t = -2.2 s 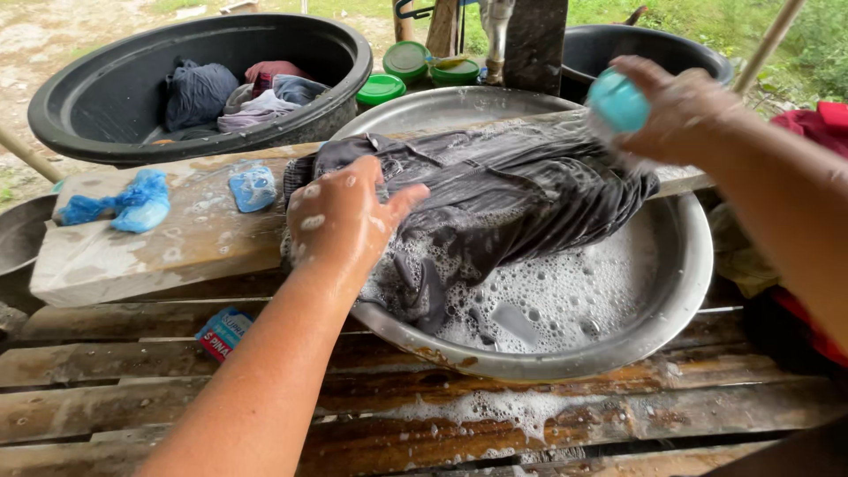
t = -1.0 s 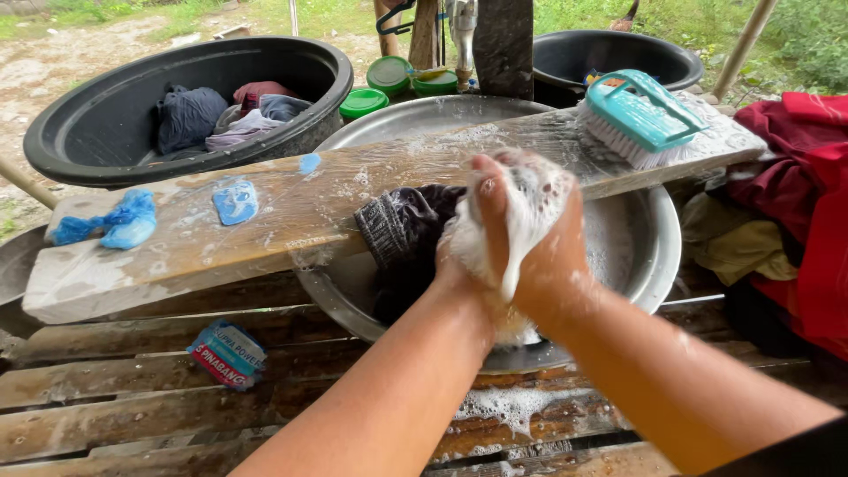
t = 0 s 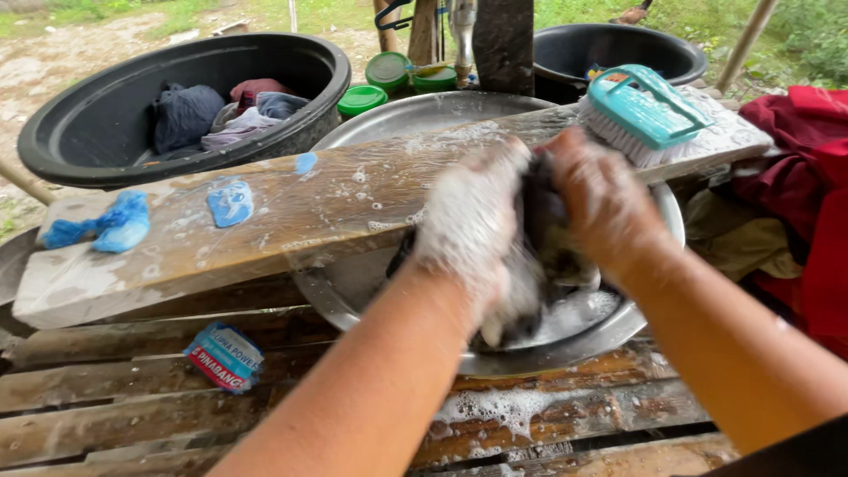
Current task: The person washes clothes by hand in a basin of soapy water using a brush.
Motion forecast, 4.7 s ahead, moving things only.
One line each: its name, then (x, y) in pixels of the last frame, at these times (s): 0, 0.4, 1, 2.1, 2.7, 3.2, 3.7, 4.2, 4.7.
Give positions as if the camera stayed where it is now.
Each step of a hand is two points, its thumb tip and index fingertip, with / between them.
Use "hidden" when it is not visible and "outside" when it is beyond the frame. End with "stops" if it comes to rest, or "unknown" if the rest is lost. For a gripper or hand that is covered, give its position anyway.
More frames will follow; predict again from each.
black shorts: (533, 245) (475, 215) (494, 250) (526, 249) (491, 179) (498, 202) (467, 213) (525, 265) (495, 258)
left hand: (506, 135)/(520, 149) (403, 155)/(481, 153) (420, 136)/(449, 166) (504, 160)/(544, 175) (396, 105)/(369, 80) (449, 185)/(448, 177) (506, 156)/(556, 162) (467, 192)/(480, 229) (479, 331)/(474, 289)
right hand: (541, 189)/(560, 204) (415, 217)/(444, 229) (567, 176)/(586, 175) (521, 157)/(506, 159) (628, 47)/(631, 56) (476, 205)/(472, 160) (472, 175)/(496, 137) (556, 185)/(563, 178) (553, 303)/(514, 276)

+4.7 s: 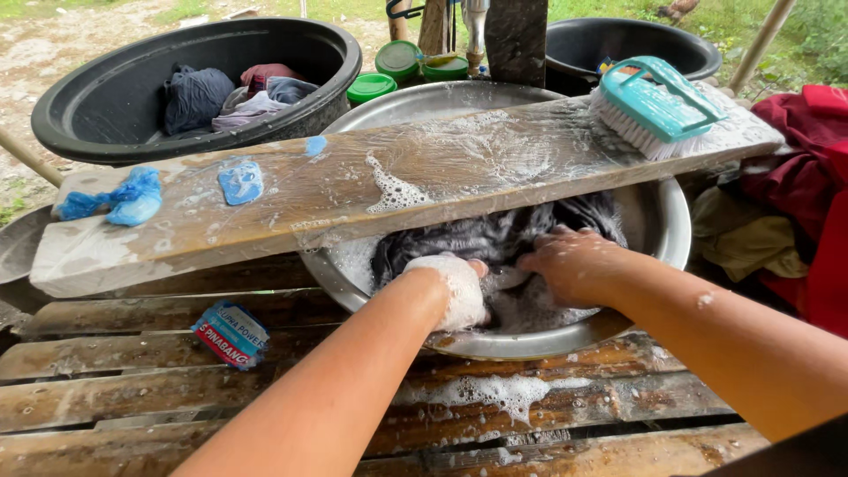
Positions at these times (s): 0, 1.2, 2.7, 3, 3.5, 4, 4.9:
black shorts: (497, 245) (515, 238) (577, 147) (511, 273) (587, 83) (542, 131) (544, 130)
left hand: (480, 317)/(476, 277) (474, 169)/(479, 180) (500, 55)/(485, 33) (534, 214)/(534, 194) (567, 191)/(532, 171) (550, 131)/(530, 112) (427, 61)/(499, 88)
right hand: (554, 291)/(516, 264) (540, 185)/(553, 164) (700, 25)/(664, 13) (507, 244)/(516, 189) outside (583, 170)/(537, 158) (589, 67)/(520, 77)

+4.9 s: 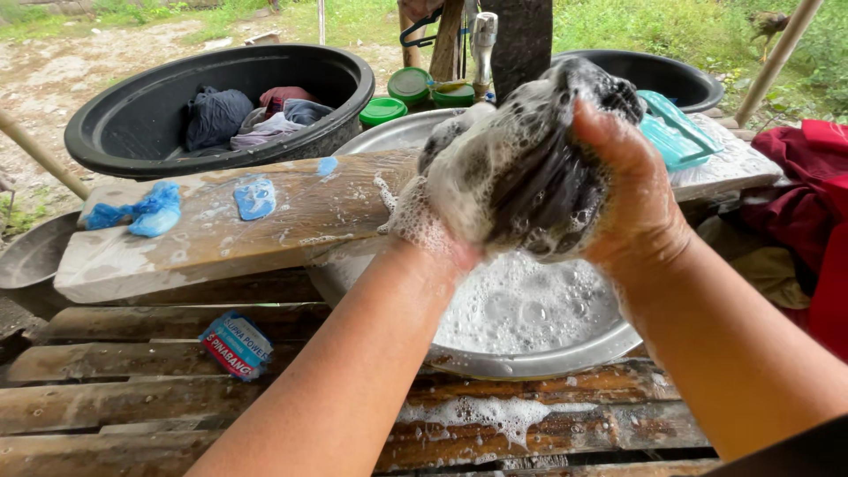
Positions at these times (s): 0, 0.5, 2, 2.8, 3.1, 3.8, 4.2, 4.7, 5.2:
black shorts: (537, 166) (535, 202) (282, 41) (277, 124) stops
gray garment: hidden hidden hidden (491, 289) (539, 207) (402, 250) (414, 286) (456, 275) (500, 279)
left hand: (434, 98)/(501, 122) (560, 164)/(535, 143) outside/(256, 40) (453, 295)/(482, 254) (509, 280)/(508, 253) (388, 160)/(399, 170) (418, 283)/(405, 272) (444, 312)/(428, 279) (501, 288)/(496, 270)
right hand: (578, 111)/(518, 115) (502, 166)/(477, 187) (480, 192)/(464, 216) (507, 302)/(493, 294) (535, 131)/(521, 104) (558, 268)/(559, 252) (495, 303)/(494, 291) (557, 307)/(558, 302) (522, 255)/(516, 248)

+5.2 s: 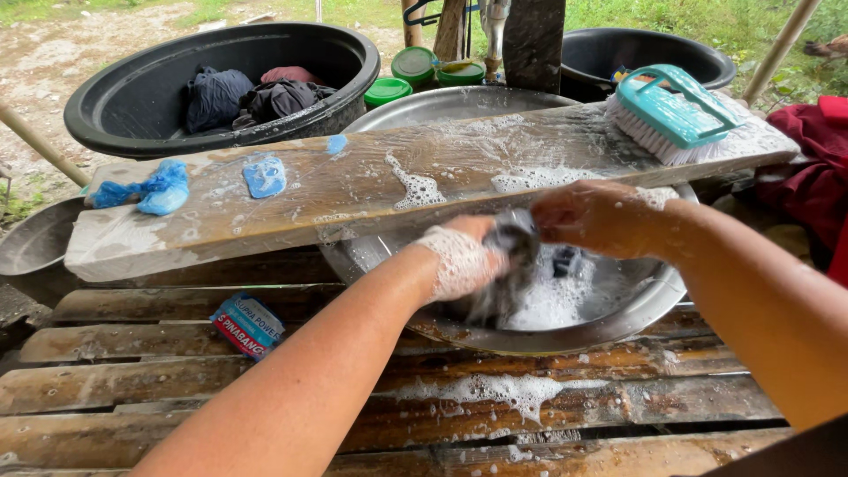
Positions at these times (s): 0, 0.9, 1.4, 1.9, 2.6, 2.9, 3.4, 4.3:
gray garment: (514, 258) (548, 231) (572, 187) (522, 245) (535, 244) (546, 218) (545, 246) (529, 233)
left hand: (515, 267)/(510, 249) (506, 143)/(523, 159) (552, 164)/(535, 157) (535, 55)/(539, 111) (500, 191)/(508, 203) (527, 142)/(541, 164) (537, 205)/(533, 207) (506, 165)/(510, 184)
right hand: (536, 234)/(529, 227) (562, 111)/(564, 123) (624, 51)/(605, 83) (531, 194)/(533, 171) (566, 178)/(561, 175) (594, 172)/(590, 165) (591, 205)/(577, 193) (574, 207)/(568, 201)

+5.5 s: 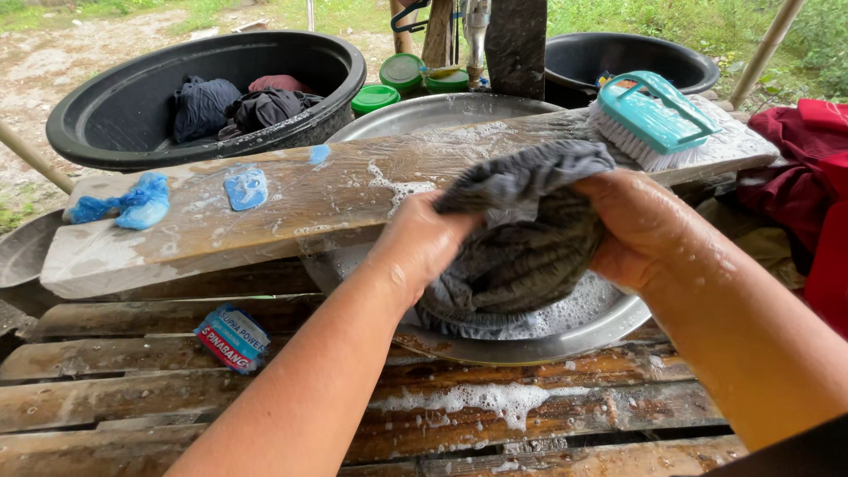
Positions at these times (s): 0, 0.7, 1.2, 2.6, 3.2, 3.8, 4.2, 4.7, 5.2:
gray garment: (519, 238) (489, 235) (493, 236) (513, 242) (483, 242) (489, 246) (597, 190) (508, 241) (533, 239)
left hand: (490, 211)/(485, 220) (464, 185)/(482, 197) (467, 184)/(488, 194) (494, 237)/(494, 222) (482, 169)/(526, 198) (479, 187)/(495, 208) (472, 271)/(478, 257) (519, 178)/(528, 178) (456, 170)/(485, 174)
right hand: (546, 174)/(531, 178) (518, 235)/(522, 218) (516, 233)/(519, 211) (542, 197)/(524, 200) (532, 185)/(523, 207) (558, 202)/(553, 189) (699, 43)/(664, 56) (508, 239)/(500, 203) (572, 206)/(565, 168)

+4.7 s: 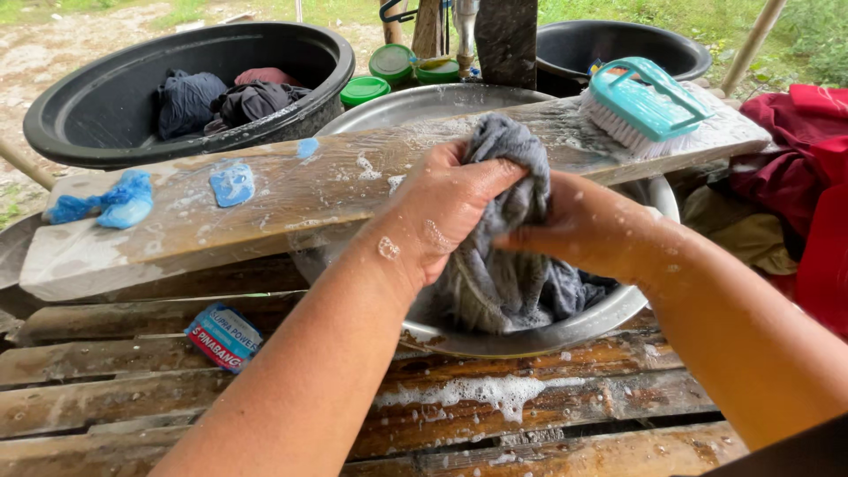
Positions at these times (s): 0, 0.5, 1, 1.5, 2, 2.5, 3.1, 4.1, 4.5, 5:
gray garment: (506, 232) (532, 230) (514, 225) (506, 225) (508, 230) (516, 233) (498, 240) (503, 234) (515, 237) (521, 241)
left hand: (518, 168)/(526, 168) (453, 160)/(482, 164) (463, 184)/(465, 201) (465, 195)/(464, 207) (478, 221)/(477, 220) (463, 222)/(469, 212) (458, 209)/(464, 204) (467, 216)/(473, 212) (499, 231)/(500, 222) (507, 228)/(509, 215)
right hand: (507, 230)/(498, 194) (571, 196)/(564, 158) (544, 169)/(537, 132) (521, 186)/(505, 180) (525, 185)/(506, 181) (539, 190)/(524, 174) (515, 213)/(498, 191) (525, 195)/(501, 191) (529, 194)/(508, 186) (519, 208)/(510, 197)

